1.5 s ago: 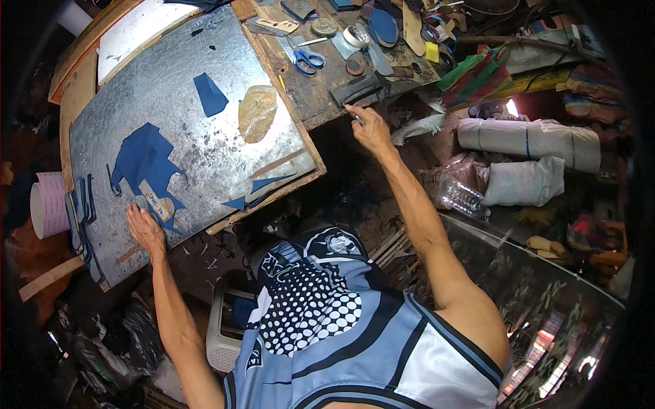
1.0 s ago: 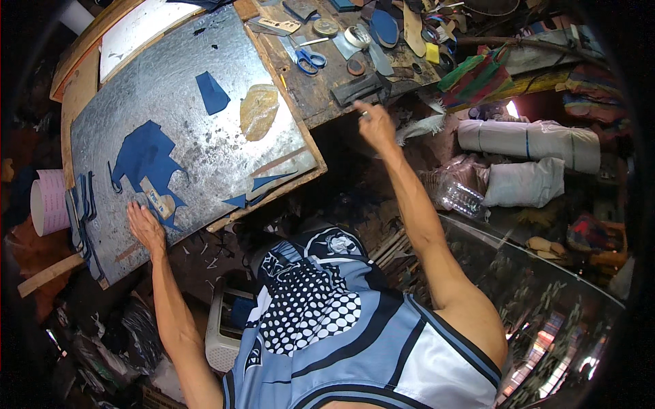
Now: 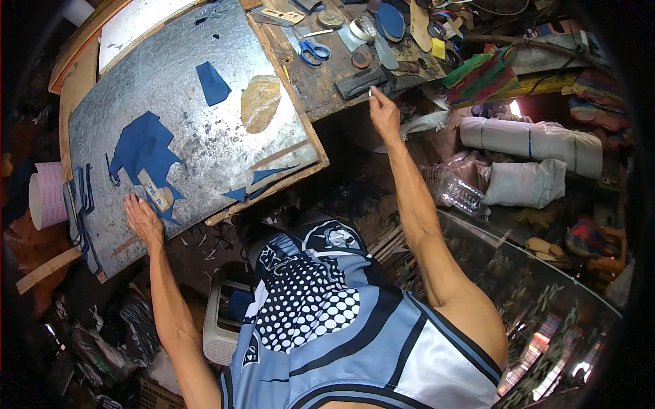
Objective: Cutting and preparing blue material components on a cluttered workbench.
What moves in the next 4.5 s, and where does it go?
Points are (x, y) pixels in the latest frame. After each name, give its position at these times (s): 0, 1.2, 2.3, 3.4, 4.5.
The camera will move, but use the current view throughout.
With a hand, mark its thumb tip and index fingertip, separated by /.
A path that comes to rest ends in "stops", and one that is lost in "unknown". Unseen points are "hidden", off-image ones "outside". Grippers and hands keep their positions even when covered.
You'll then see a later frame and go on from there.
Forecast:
small cutting knife: (372, 94) (360, 104) (372, 95) (372, 94) (358, 108)

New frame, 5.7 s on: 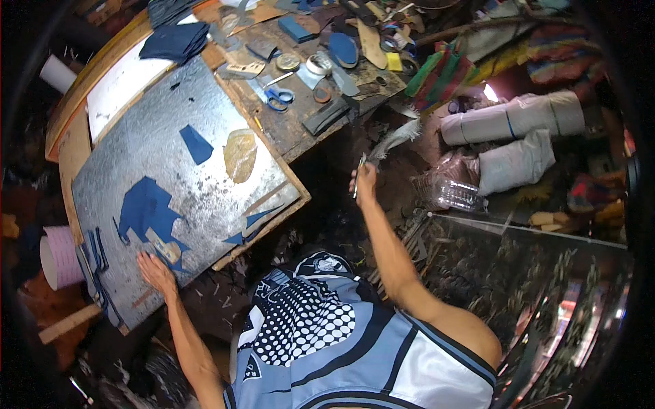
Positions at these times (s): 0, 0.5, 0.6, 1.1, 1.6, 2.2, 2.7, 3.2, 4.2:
small cutting knife: (359, 174) (331, 257) (332, 254) (229, 280) (166, 233) (161, 232) (165, 231) (168, 235) (193, 266)
L-shaped cardboard template: (164, 246) (164, 246) (164, 246) (178, 240) hidden hidden hidden hidden (167, 241)
left hand: (152, 255)/(141, 251) (158, 257)/(147, 252) (161, 256)/(149, 251) (175, 240)/(174, 235) (182, 202)/(180, 201) (186, 205)/(183, 199) (183, 205)/(184, 195) (183, 206)/(184, 198) (188, 255)/(187, 238)
right hand: (358, 163)/(358, 162) (344, 244)/(337, 246) (348, 240)/(342, 242) (233, 284)/(224, 270) (168, 239)/(164, 229) (163, 237)/(159, 226) (165, 234)/(163, 227) (169, 239)/(167, 230) (193, 269)/(191, 256)

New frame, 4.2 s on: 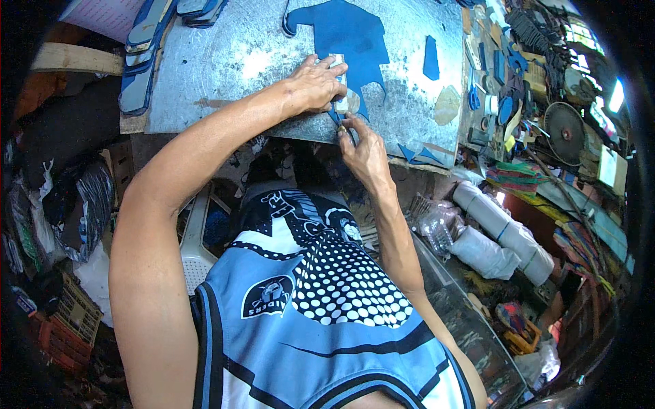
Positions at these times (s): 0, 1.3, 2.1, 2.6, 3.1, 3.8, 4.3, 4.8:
small cutting knife: (343, 129) (364, 118) (364, 112) (360, 106) (370, 76) (336, 57) (339, 59) (350, 59)
left hand: (325, 109)/(340, 95) (334, 107)/(331, 88) (340, 110)/(328, 93) unknown
right hand: (346, 132)/(349, 119) (370, 121)/(358, 113) (376, 110)/(363, 108) (376, 102)/(361, 101) (379, 82)/(365, 75) (350, 60)/(340, 54) (351, 60)/(339, 54) (363, 62)/(352, 55)

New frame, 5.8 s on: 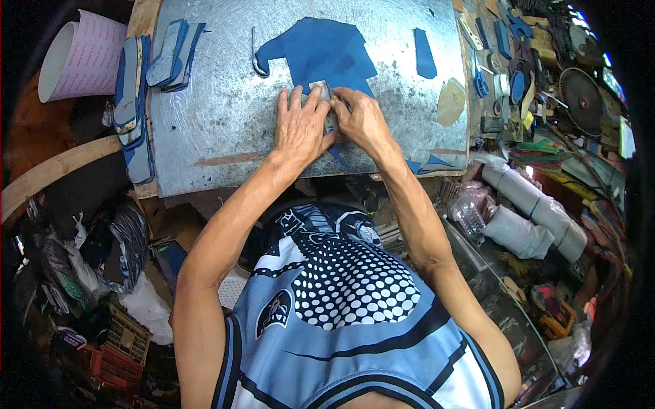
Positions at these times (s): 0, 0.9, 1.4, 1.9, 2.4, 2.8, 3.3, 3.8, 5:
small cutting knife: (337, 100) (349, 123) (358, 128) (357, 137) (353, 150) (362, 145) (346, 123) (419, 110) (362, 127)
L-shaped cardboard template: (323, 102) (323, 102) (323, 102) (323, 102) (323, 102) (323, 102) (332, 107) (392, 111) (392, 111)
large irregular blue sheet: (324, 55) (324, 55) (324, 55) (324, 55) (324, 55) (324, 55) (324, 55) (323, 62) (340, 54)
left hand: (330, 135)/(325, 101) (331, 130)/(321, 99) (330, 130)/(316, 98) (331, 129)/(317, 95) (336, 127)/(318, 92) (327, 120)/(314, 90) (292, 78)/(281, 66) (279, 65)/(278, 63) (327, 101)/(289, 94)
right hand: (338, 102)/(338, 92) (357, 128)/(352, 119) (364, 133)/(358, 122) (362, 142)/(360, 130) (355, 152)/(356, 141) (360, 150)/(365, 139) (333, 130)/(352, 110) (406, 112)/(410, 107) (351, 127)/(339, 110)

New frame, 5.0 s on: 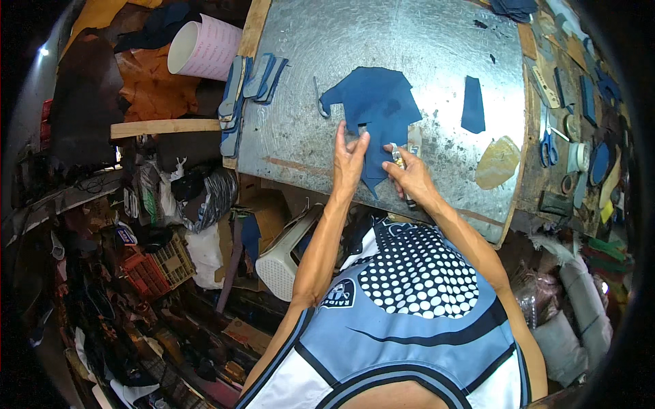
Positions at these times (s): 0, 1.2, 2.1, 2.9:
small cutting knife: (401, 169) (477, 126) (483, 126) (519, 109)
small blue cut piece: (473, 105) (473, 105) (466, 93) (504, 101)
small blue L-shaped cut piece: (375, 158) (458, 109) (458, 94) (470, 88)
left hand: (369, 137)/(348, 125) (455, 105)/(447, 93) (463, 99)/(461, 99) (471, 89)/(465, 89)
right hand: (386, 165)/(387, 148) (470, 130)/(478, 122) (477, 108)/(477, 112) (512, 110)/(514, 107)

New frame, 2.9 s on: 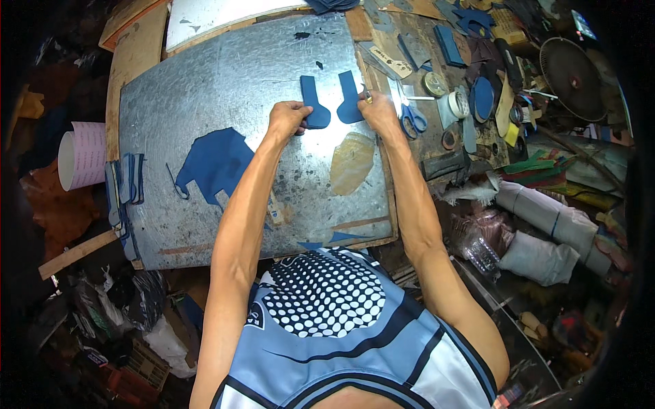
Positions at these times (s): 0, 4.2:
small cutting knife: (368, 98) (356, 226)
L-shaped cardboard template: (275, 210) (335, 224)
small blue cut piece: (349, 99) (369, 90)
small blue L-shaped cut piece: (312, 103) (342, 90)
right hand: (360, 103)/(362, 99) (342, 214)/(349, 204)

